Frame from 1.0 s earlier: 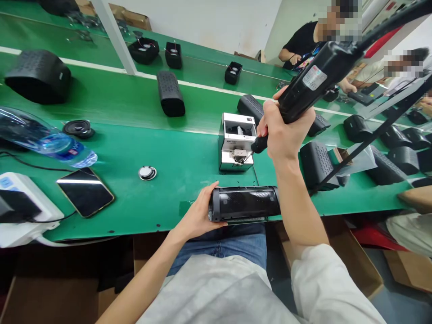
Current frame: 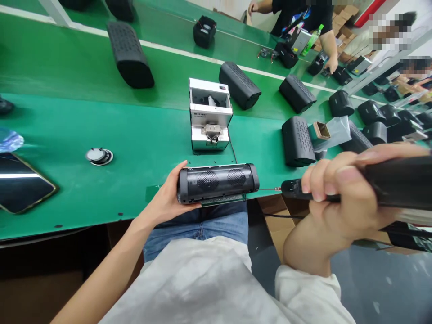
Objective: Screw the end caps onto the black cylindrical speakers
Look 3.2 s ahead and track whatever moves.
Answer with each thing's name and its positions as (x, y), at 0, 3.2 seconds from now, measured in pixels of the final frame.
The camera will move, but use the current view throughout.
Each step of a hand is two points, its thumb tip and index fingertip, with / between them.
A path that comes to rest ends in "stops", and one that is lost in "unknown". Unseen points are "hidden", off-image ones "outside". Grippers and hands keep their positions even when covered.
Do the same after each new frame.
black electric screwdriver: (368, 184) (263, 176)
black cylindrical speaker: (218, 183) (219, 75)
black cylindrical speaker: (130, 55) (96, 57)
left hand: (199, 203)/(186, 163) (112, 85)/(91, 71)
right hand: (329, 165)/(361, 165) (265, 164)/(255, 159)

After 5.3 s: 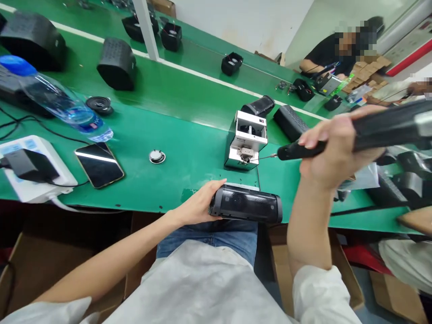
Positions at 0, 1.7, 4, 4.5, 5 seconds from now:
black electric screwdriver: (361, 133) (251, 138) (303, 149) (286, 160) (284, 158)
right hand: (343, 116)/(356, 119) (236, 134)/(250, 125) (300, 129)/(317, 121) (259, 156)/(278, 151) (262, 154)/(279, 149)

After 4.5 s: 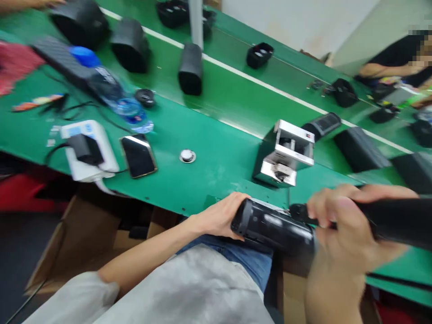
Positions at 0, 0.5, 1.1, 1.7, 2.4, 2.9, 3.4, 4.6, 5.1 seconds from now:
black electric screwdriver: (375, 219) (368, 211) outside (431, 147) hidden hidden outside outside outside
left hand: (244, 243)/(252, 203) (244, 243)/(252, 201) (241, 237)/(251, 200) (243, 237)/(251, 199) (242, 236)/(251, 198) (242, 235)/(250, 198) (242, 236)/(251, 199) (242, 235)/(251, 199) (246, 244)/(252, 202)
right hand: (321, 195)/(356, 199) (328, 195)/(357, 194) (385, 121)/(404, 135) (399, 117)/(391, 128) unknown

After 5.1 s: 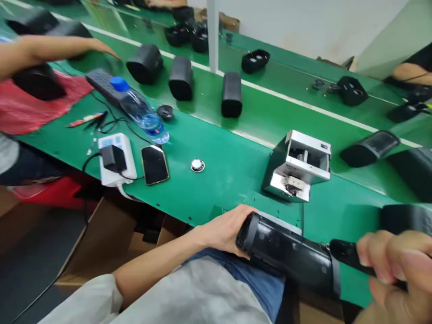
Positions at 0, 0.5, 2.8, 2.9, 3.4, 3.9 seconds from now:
black cylindrical speaker: (289, 255) (283, 248) (279, 253) (278, 253) (279, 248) (276, 242)
left hand: (251, 263)/(260, 216) (248, 255)/(259, 213) (249, 246)/(262, 217) (249, 246)/(262, 217) (248, 250)/(259, 213) (244, 244)/(257, 211)

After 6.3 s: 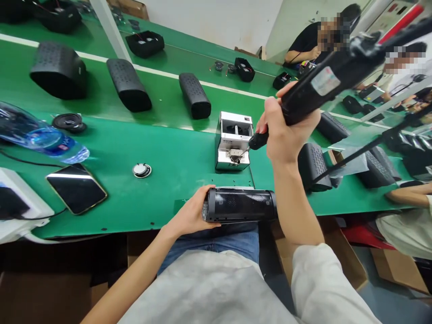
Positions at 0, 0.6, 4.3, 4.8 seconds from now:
black electric screwdriver: (311, 92) (292, 90) hidden hidden
right hand: (272, 84)/(275, 100) (261, 78)/(272, 95) unknown

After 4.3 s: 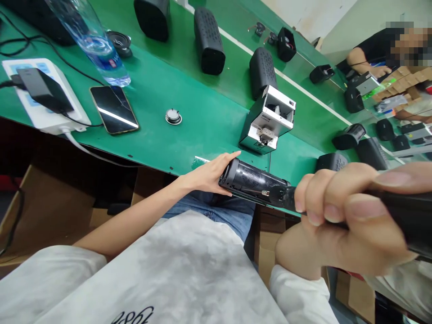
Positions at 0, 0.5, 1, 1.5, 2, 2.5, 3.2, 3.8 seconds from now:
black electric screwdriver: hidden hidden outside (415, 65) (407, 55) (421, 83) (394, 68) (389, 61)

